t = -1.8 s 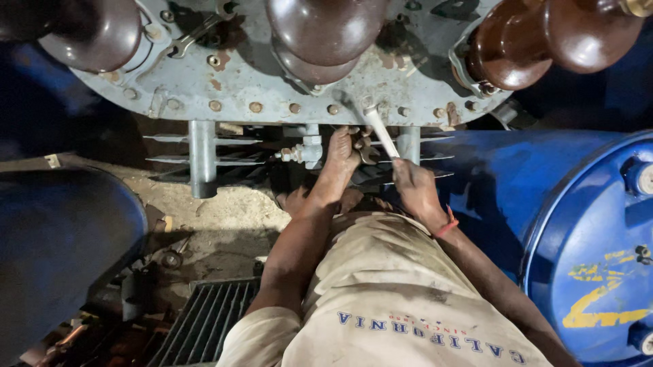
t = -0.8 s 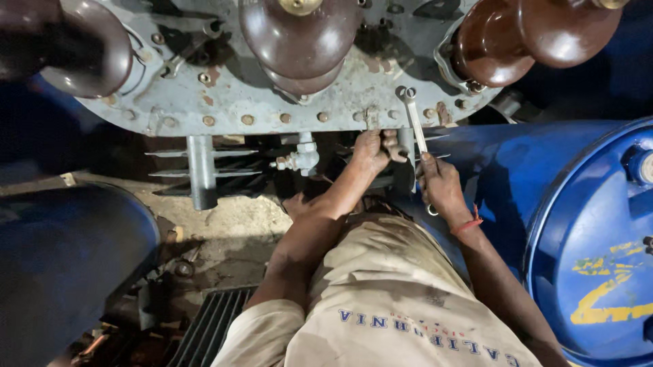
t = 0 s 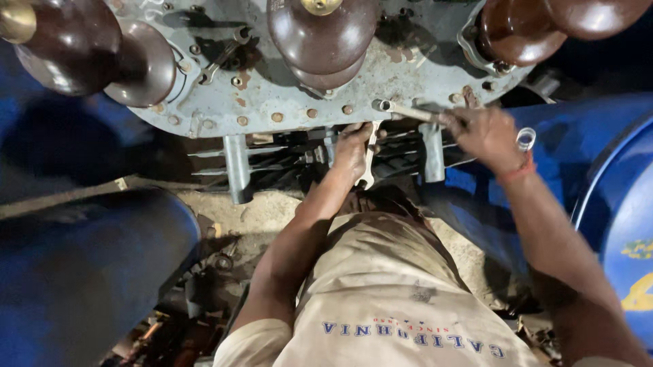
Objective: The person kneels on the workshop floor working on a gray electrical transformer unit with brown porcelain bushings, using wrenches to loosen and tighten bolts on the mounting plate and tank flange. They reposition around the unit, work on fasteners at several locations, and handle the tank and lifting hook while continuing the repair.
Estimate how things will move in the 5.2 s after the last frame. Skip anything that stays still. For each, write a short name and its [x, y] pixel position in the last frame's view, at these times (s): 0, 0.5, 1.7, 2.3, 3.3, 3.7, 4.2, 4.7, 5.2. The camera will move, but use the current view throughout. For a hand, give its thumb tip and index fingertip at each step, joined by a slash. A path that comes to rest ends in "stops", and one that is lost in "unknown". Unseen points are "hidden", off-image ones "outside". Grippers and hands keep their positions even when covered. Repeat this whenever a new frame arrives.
long silver ring spanner: [453, 121] [498, 122] [484, 135] [461, 146] [481, 149] [543, 98] [492, 143] [549, 101] [544, 100]
silver open-ended wrench: [369, 154] [415, 138] [445, 139] [443, 128] [445, 116] stops
left hand: [371, 126]/[372, 121] [422, 109]/[424, 101] [454, 100]/[459, 96] [462, 91]/[460, 92] [463, 74]/[460, 73] [467, 73]/[464, 74] [464, 71]/[465, 72] [466, 65]/[463, 78] [466, 74]/[461, 85]
right hand: [443, 118]/[449, 113] [493, 118]/[500, 117] [480, 134]/[476, 141] [469, 143]/[465, 144] [478, 168]/[490, 178] [548, 105]/[554, 99] [490, 160]/[499, 164] [543, 111]/[566, 92] [548, 114]/[573, 118]

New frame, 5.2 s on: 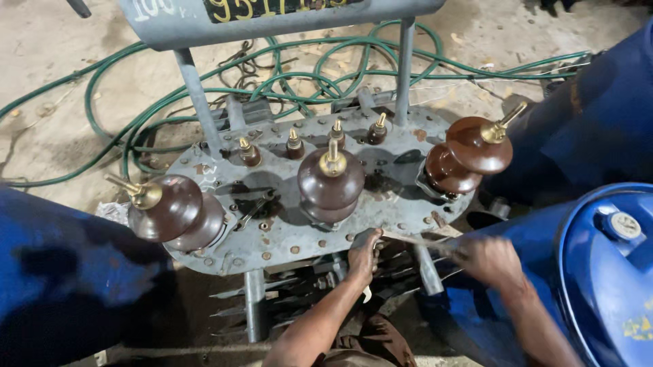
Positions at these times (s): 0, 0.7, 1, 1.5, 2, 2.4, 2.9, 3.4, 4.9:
long silver ring spanner: [439, 247] [412, 284] [428, 260] [429, 237] [412, 267] [421, 276] [451, 257] [454, 233] [336, 290]
silver open-ended wrench: [370, 269] [362, 264] [363, 270] [358, 268] [355, 265] [351, 282] [376, 285] [389, 273] [337, 269]
left hand: [377, 232]/[378, 240] [367, 223]/[373, 227] [371, 234]/[371, 239] [363, 227]/[369, 242] [350, 219]/[360, 231] [366, 253]/[365, 263] [382, 263]/[385, 258] [393, 242]/[397, 240] [348, 255]/[349, 264]
right hand: [444, 257]/[465, 258] [414, 286]/[433, 302] [431, 266]/[455, 270] [432, 244]/[451, 235] [410, 271]/[442, 285] [424, 286]/[434, 289] [449, 263]/[441, 269] [434, 232]/[439, 229] [410, 225]/[403, 239]

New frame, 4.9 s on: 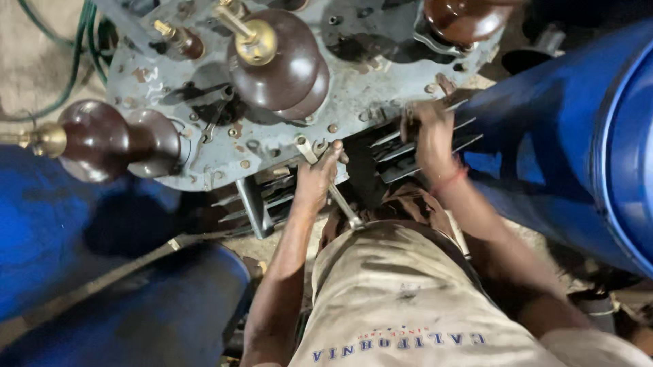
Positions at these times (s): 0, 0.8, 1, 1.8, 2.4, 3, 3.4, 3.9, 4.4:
long silver ring spanner: [330, 186] [347, 123] stops
silver open-ended wrench: [329, 163] [369, 81] stops
left hand: [337, 146]/[341, 154] [391, 96]/[365, 95] [393, 97]/[364, 95] [389, 97]/[362, 89] [390, 96]/[360, 88] [394, 98]/[373, 100] [393, 99]/[366, 89] [391, 99]/[370, 96] [387, 97]/[362, 97]
right hand: [412, 94]/[404, 115] [397, 91]/[393, 78] [396, 98]/[391, 86] [395, 99]/[388, 91] [391, 103]/[387, 92] [395, 100]/[386, 93] [389, 99]/[383, 91] [389, 95]/[384, 89] [391, 101]/[383, 91]

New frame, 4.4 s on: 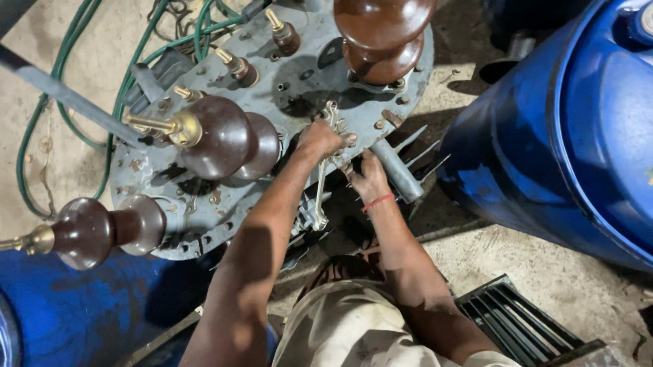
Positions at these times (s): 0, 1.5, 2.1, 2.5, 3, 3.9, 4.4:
silver open-ended wrench: [333, 133] [348, 146] [347, 144] [347, 143] [347, 142] [350, 138] [351, 135]
left hand: [354, 140]/[333, 144] [361, 154]/[342, 145] [361, 154]/[341, 145] [362, 154]/[341, 147] [362, 154]/[339, 142] [365, 150]/[344, 139] [363, 149]/[346, 136]
right hand: [360, 142]/[351, 135] [363, 147]/[352, 159] [359, 142]/[357, 151] [360, 149]/[350, 156] [363, 147]/[356, 144] [360, 144]/[356, 141] [363, 141]/[355, 139]

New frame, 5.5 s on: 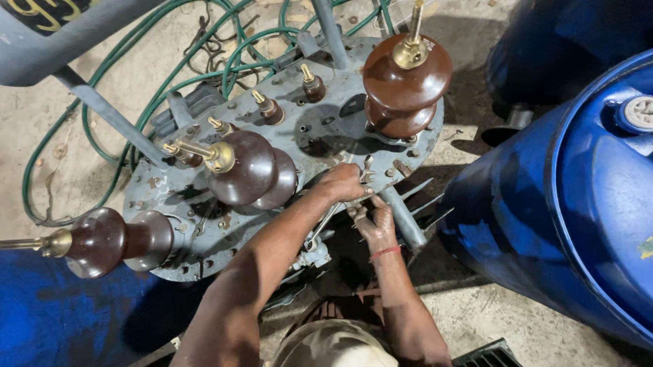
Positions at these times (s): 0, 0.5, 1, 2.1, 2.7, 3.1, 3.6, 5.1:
long silver ring spanner: [334, 208] [331, 211] [331, 211] [348, 257] [354, 260] [428, 258] [431, 187] [429, 193]
silver open-ended wrench: [361, 180] [359, 182] [358, 183] [333, 237] [323, 239] [387, 239] [375, 232] [376, 217]
left hand: [369, 195]/[353, 182] [370, 195]/[353, 181] [370, 196]/[351, 183] [365, 225]/[345, 240] [326, 227]/[335, 233] [388, 199]/[402, 216] [371, 202]/[370, 195] [376, 184]/[371, 184]
right hand: [369, 188]/[364, 185] [369, 183]/[360, 185] [364, 184]/[359, 186] [424, 147]/[413, 134] [440, 100]/[426, 97] [411, 254]/[410, 260] [417, 191]/[422, 186] [402, 199]/[407, 195]

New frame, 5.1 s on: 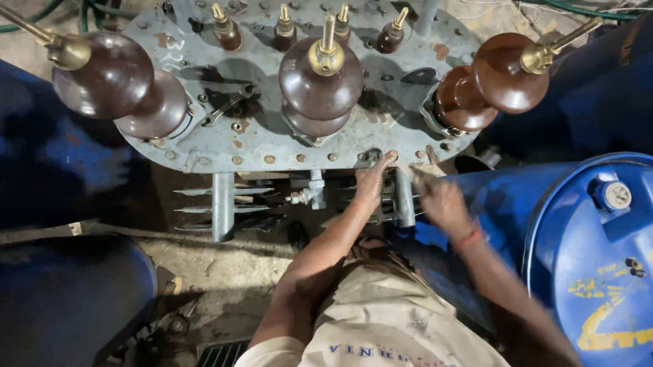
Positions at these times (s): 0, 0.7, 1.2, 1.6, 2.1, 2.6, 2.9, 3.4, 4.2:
long silver ring spanner: [434, 183] [453, 157] [452, 168] [408, 198] [402, 199] [397, 202] [452, 145] [451, 156] [408, 199]
right hand: [409, 178]/[412, 177] [434, 158]/[438, 149] [428, 166]/[430, 158] [404, 186]/[407, 189] [403, 191]/[404, 192] [404, 188]/[400, 193] [437, 149]/[447, 146] [439, 158]/[444, 150] [408, 183]/[407, 185]

